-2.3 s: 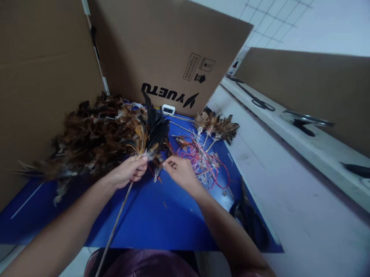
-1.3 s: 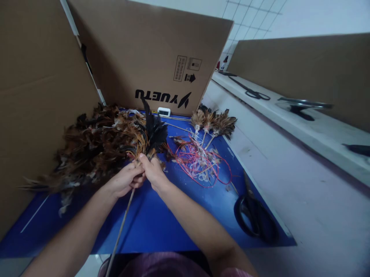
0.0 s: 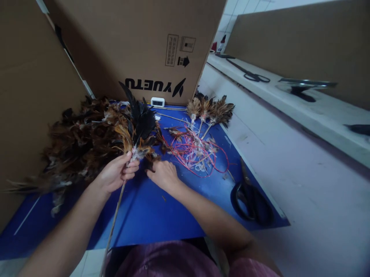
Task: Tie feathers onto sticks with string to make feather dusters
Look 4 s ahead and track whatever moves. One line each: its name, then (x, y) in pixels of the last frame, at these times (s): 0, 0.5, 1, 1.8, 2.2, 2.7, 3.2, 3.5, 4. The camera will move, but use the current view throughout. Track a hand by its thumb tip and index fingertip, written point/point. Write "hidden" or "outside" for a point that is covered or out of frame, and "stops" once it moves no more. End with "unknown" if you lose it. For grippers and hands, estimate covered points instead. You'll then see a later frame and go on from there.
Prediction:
long stick with black and brown feathers: (136, 143) (135, 143) (138, 145) (140, 146) (139, 147) (149, 145) (162, 144) (160, 146) (150, 141)
small brown feather bundle: (151, 159) (155, 150) (148, 147) (147, 148) hidden hidden hidden hidden hidden
left hand: (135, 153)/(133, 159) (136, 154)/(134, 159) (137, 154)/(141, 164) (140, 155)/(138, 166) (142, 158)/(143, 169) (150, 157)/(148, 165) (165, 160)/(153, 169) (162, 160)/(147, 172) (152, 153)/(140, 165)
right hand: (148, 170)/(153, 171) (150, 158)/(153, 160) (142, 156)/(144, 154) (134, 158)/(140, 157) (133, 159)/(140, 160) (144, 159)/(149, 152) (161, 159)/(158, 151) (165, 170)/(162, 171) (207, 154)/(204, 156)

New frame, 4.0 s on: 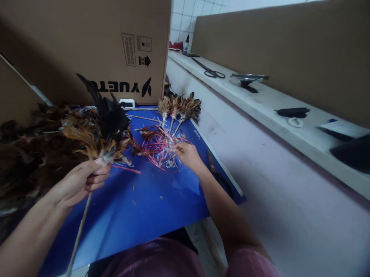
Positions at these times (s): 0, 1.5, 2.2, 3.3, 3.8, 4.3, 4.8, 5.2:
long stick with black and brown feathers: (105, 148) (107, 134) (110, 135) (121, 144) (128, 145) (130, 148) (131, 149) (132, 151)
red string: (157, 148) (154, 151) (148, 151) (141, 147) (160, 147) (163, 149) (162, 152) (149, 173)
left hand: (108, 160)/(97, 174) (108, 146)/(101, 160) (109, 147)/(101, 164) (125, 154)/(123, 168) (130, 157)/(125, 167) (133, 161)/(129, 170) (134, 164)/(125, 173) (134, 165)/(123, 175)
right hand: (174, 151)/(172, 153) (144, 174)/(143, 172) (150, 154)/(148, 160) (125, 170)/(116, 169) (132, 157)/(136, 159) (132, 159)/(140, 162) (128, 158)/(140, 166) (139, 169)/(140, 170)

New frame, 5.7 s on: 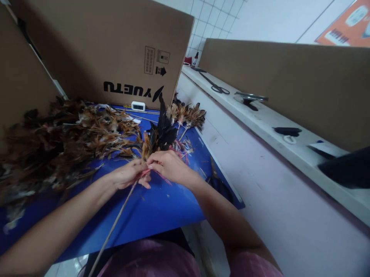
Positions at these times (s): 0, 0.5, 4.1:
long stick with black and brown feathers: (150, 147) (150, 149) (124, 131)
red string: (159, 172) (151, 167) (163, 157)
left hand: (155, 166)/(148, 173) (154, 163)/(144, 172) (112, 143)/(111, 147)
right hand: (151, 164)/(147, 168) (152, 168)/(150, 168) (181, 163)/(175, 168)

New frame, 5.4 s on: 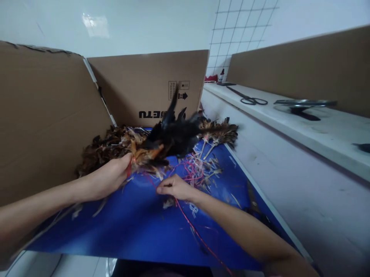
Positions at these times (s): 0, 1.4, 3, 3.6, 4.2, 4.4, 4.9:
long stick with black and brown feathers: (143, 154) (149, 166) (140, 162) (132, 161) (149, 164) (151, 165) (158, 166)
red string: (178, 202) (183, 186) (177, 196) (175, 191) (175, 209) (174, 198) (176, 205)
left hand: (132, 168)/(129, 170) (147, 183)/(144, 184) (128, 178)/(125, 178) (133, 172)/(126, 176) (150, 174)/(143, 179) (153, 174)/(145, 178) (159, 176)/(153, 180)

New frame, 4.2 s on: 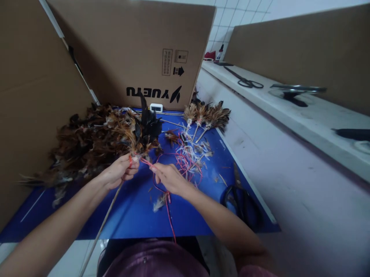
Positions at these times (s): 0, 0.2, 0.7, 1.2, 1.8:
long stick with black and brown feathers: (140, 148) (142, 148) (149, 150) stops
red string: (168, 191) (167, 181) (169, 187) (168, 185) (164, 180)
left hand: (141, 158)/(133, 164) (145, 158)/(136, 162) (151, 159)/(144, 164) (150, 160)/(146, 164) (150, 157)/(143, 163)
right hand: (154, 167)/(153, 176) (165, 164)/(160, 155) (154, 167)/(150, 170) (154, 165)/(152, 172) (158, 164)/(155, 171)

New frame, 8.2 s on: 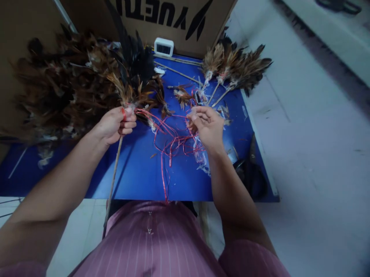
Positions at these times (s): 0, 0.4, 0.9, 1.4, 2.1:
long stick with black and brown feathers: (128, 97) (126, 94) (126, 94) (125, 94) (122, 90)
red string: (170, 138) (171, 135) (173, 135) (176, 134) (170, 133)
right hand: (193, 114)/(193, 111) (197, 111)/(198, 110) (205, 109)/(205, 109) (213, 107)/(213, 104) (182, 91)/(180, 90)

